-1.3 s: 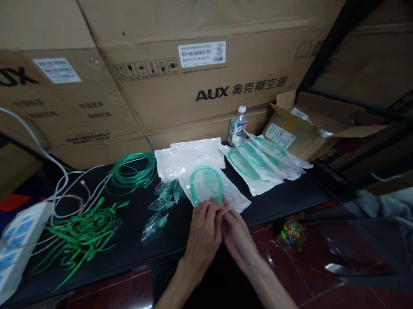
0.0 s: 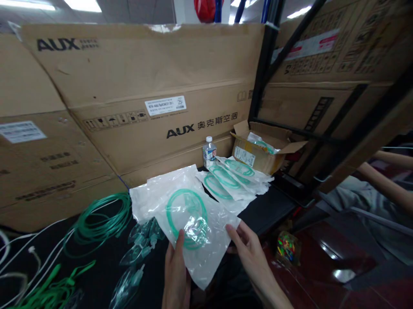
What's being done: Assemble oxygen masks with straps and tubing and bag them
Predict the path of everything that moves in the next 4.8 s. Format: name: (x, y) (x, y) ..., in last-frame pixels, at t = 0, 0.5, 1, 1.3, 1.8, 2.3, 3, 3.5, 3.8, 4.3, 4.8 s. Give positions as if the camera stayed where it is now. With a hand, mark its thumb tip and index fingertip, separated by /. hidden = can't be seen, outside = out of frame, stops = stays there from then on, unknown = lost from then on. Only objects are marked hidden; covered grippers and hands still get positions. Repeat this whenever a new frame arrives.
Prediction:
white and clear pouch with green tubing and mask: (196, 227) (243, 164) (230, 177) stops
clear green oxygen mask: (155, 232) (155, 232) (155, 232) (154, 234) (153, 248) (175, 239) (181, 248) (189, 253) (191, 250) (192, 251) (189, 250)
small metal nose clip: hidden hidden hidden hidden hidden hidden hidden (127, 291) (166, 259) (169, 260) (162, 260)
left hand: (182, 230)/(183, 225) (222, 155)/(229, 159) (200, 283)/(206, 269) (125, 284)/(113, 270) (134, 260)/(137, 244) (88, 301)/(87, 286) (87, 308)/(96, 289) (122, 299)/(131, 278) (169, 261)/(169, 251) (173, 259)/(170, 250) (166, 261)/(162, 250)
right hand: (225, 224)/(221, 220) (286, 169)/(277, 173) (240, 255)/(239, 262) (150, 245)/(143, 235) (151, 243)/(142, 235) (169, 254)/(173, 232) (176, 257)/(177, 238) (189, 262)/(185, 244) (189, 260)/(182, 242) (198, 251)/(194, 231) (186, 261)/(181, 250)

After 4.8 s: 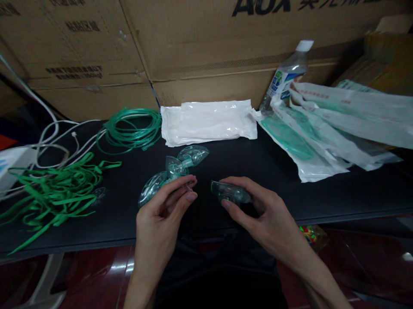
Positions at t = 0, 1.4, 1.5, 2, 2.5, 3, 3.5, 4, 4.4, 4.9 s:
clear green oxygen mask: (230, 192) (227, 201) (227, 201) (224, 201) (223, 203) (221, 201) (222, 204) (220, 206) (219, 208) (218, 210)
small metal nose clip: (191, 189) (208, 203) (208, 201) (209, 203) (211, 200) (216, 192) (217, 197) (217, 204) (219, 206) (214, 214)
left hand: (196, 192)/(192, 178) (207, 203)/(206, 192) (208, 202)/(208, 190) (211, 211)/(214, 192) (203, 208)/(196, 196) (204, 207)/(200, 214) (206, 210)/(211, 204) (203, 211)/(212, 211) (204, 209)/(213, 211) (211, 214)/(214, 216)
right hand: (223, 203)/(218, 188) (213, 207)/(212, 205) (214, 208)/(212, 206) (215, 208)/(213, 205) (216, 213)/(213, 204) (215, 205)/(212, 199) (214, 206)/(215, 204) (217, 213)/(208, 200) (221, 213)/(211, 202) (224, 223)/(211, 202)

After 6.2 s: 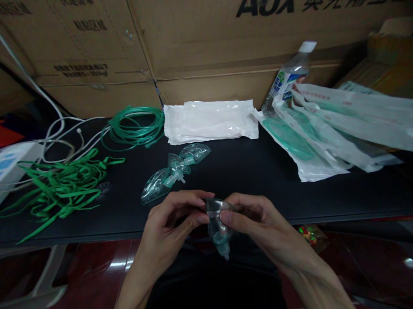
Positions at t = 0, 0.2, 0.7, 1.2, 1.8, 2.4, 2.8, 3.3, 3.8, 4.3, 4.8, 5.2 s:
clear green oxygen mask: (219, 225) (218, 212) (219, 211) (217, 212) (214, 210) (212, 210) (212, 211) stops
small metal nose clip: (217, 213) (213, 202) (213, 200) (216, 203) (214, 204) (212, 206) (214, 206) (215, 208) stops
left hand: (207, 214)/(205, 202) (205, 203)/(208, 197) (210, 207)/(213, 195) (205, 207)/(212, 201) (207, 205)/(204, 196) (206, 204)/(207, 196) (207, 207)/(208, 197) (210, 205)/(213, 195) (209, 207)/(209, 199) (211, 207)/(212, 199) (211, 205)/(210, 199) (209, 203)/(208, 195)
right hand: (217, 216)/(218, 224) (215, 206)/(217, 215) (221, 198)/(209, 207) (213, 202)/(206, 210) (216, 208)/(208, 222) (215, 209)/(206, 208) (216, 209)/(207, 204) (219, 211)/(218, 204) (220, 214)/(220, 205) (222, 216)/(219, 205) (218, 210)/(214, 202) (220, 214)/(220, 207)

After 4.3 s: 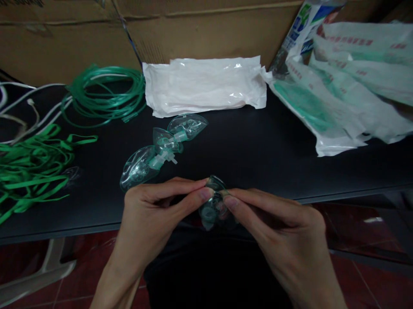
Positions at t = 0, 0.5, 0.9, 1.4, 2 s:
small metal nose clip: (217, 195) (214, 193) (213, 195) (213, 203) (212, 198)
right hand: (224, 202)/(221, 192) (218, 196)/(213, 188) (222, 201)/(221, 193) (224, 201)/(213, 193) (219, 203)/(215, 200)

